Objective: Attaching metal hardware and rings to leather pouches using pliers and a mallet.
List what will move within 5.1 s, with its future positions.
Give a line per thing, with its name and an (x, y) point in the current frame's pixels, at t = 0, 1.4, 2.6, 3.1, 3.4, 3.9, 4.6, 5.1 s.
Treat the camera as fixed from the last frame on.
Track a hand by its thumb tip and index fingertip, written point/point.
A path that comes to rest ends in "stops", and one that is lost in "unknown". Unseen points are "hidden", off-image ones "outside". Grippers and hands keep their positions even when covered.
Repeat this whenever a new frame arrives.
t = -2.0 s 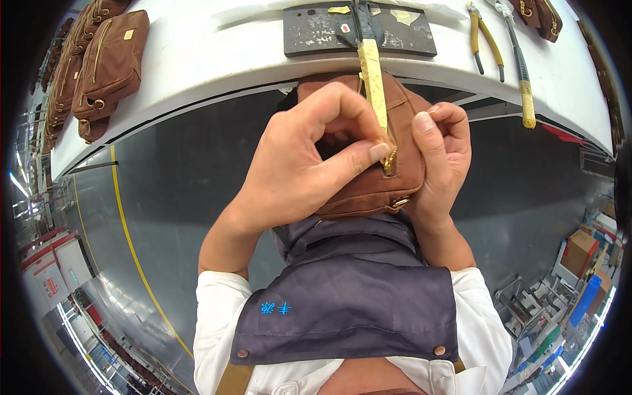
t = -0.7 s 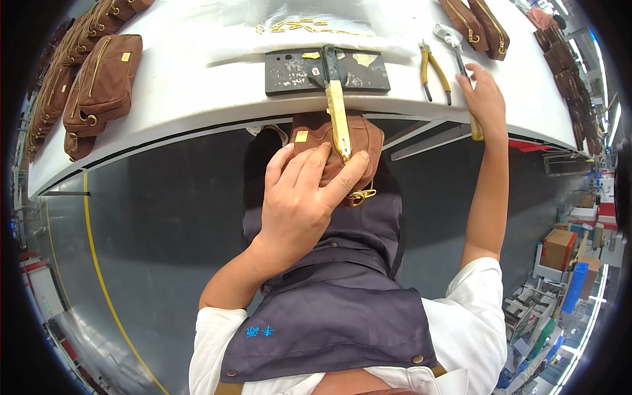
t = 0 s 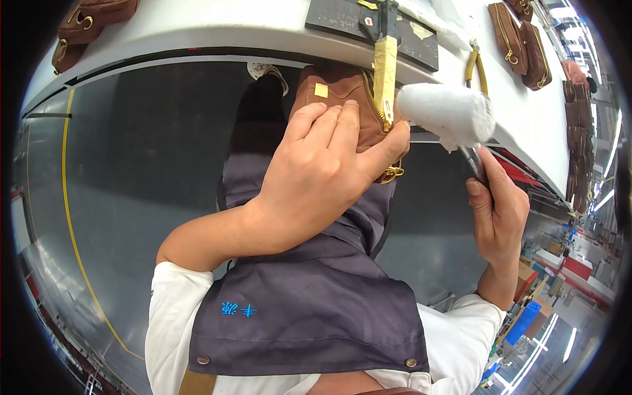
brown leather zip pouch: (346, 114) (347, 113) (367, 139) (313, 151) (317, 161) (318, 152) stops
white-headed mallet: (474, 158) (487, 164) (513, 108) stops
left hand: (366, 148)/(393, 124) (370, 153)/(393, 128) (373, 220)/(398, 173) (327, 152)/(326, 136) (330, 153)/(331, 137) (324, 145)/(323, 131) (322, 143)/(324, 134) (318, 134)/(322, 133)
right hand: (469, 176)/(473, 144) (460, 176)/(468, 142) (392, 196)/(389, 180) (335, 149)/(345, 117) (355, 134)/(360, 129) (358, 138)/(354, 125) (349, 132)/(351, 122) (324, 168)/(331, 166)

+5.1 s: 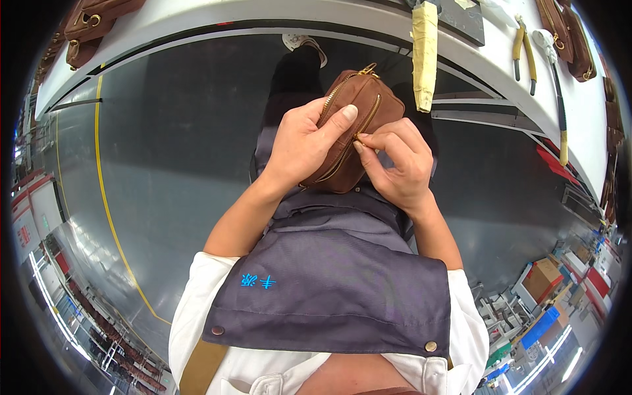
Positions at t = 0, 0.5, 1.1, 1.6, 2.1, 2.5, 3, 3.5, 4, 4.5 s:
brown leather zip pouch: (351, 128) (349, 130) (328, 149) (332, 142) (337, 138) (331, 152) (329, 125) (348, 128) (352, 145) (337, 145)
left hand: (353, 108)/(359, 108) (350, 106)/(352, 111) (307, 79)/(328, 94) (324, 106)/(338, 96) (338, 114)/(344, 110) (321, 80)/(335, 95) (332, 129)/(336, 110) (338, 163)/(331, 147) (349, 169)/(354, 148) (334, 177)/(337, 156)
right hand: (359, 144)/(367, 143) (351, 150)/(357, 146) (356, 108)/(347, 123) (376, 114)/(377, 107) (373, 130)/(369, 127) (361, 116)/(352, 111) (346, 129)/(356, 106) (375, 132)/(384, 126) (379, 142)/(388, 132) (375, 130)/(379, 124)

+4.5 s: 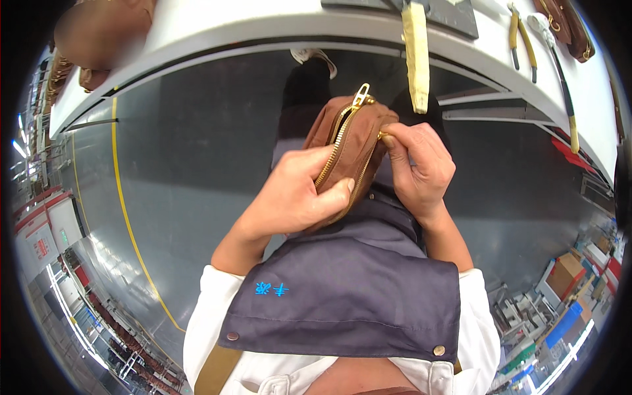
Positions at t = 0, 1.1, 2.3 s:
brown leather zip pouch: (348, 153) outside outside
left hand: (347, 184)/(350, 164) outside (385, 149)/(397, 123)
right hand: (384, 137)/(387, 130) (535, 93)/(528, 89) (437, 165)/(431, 153)

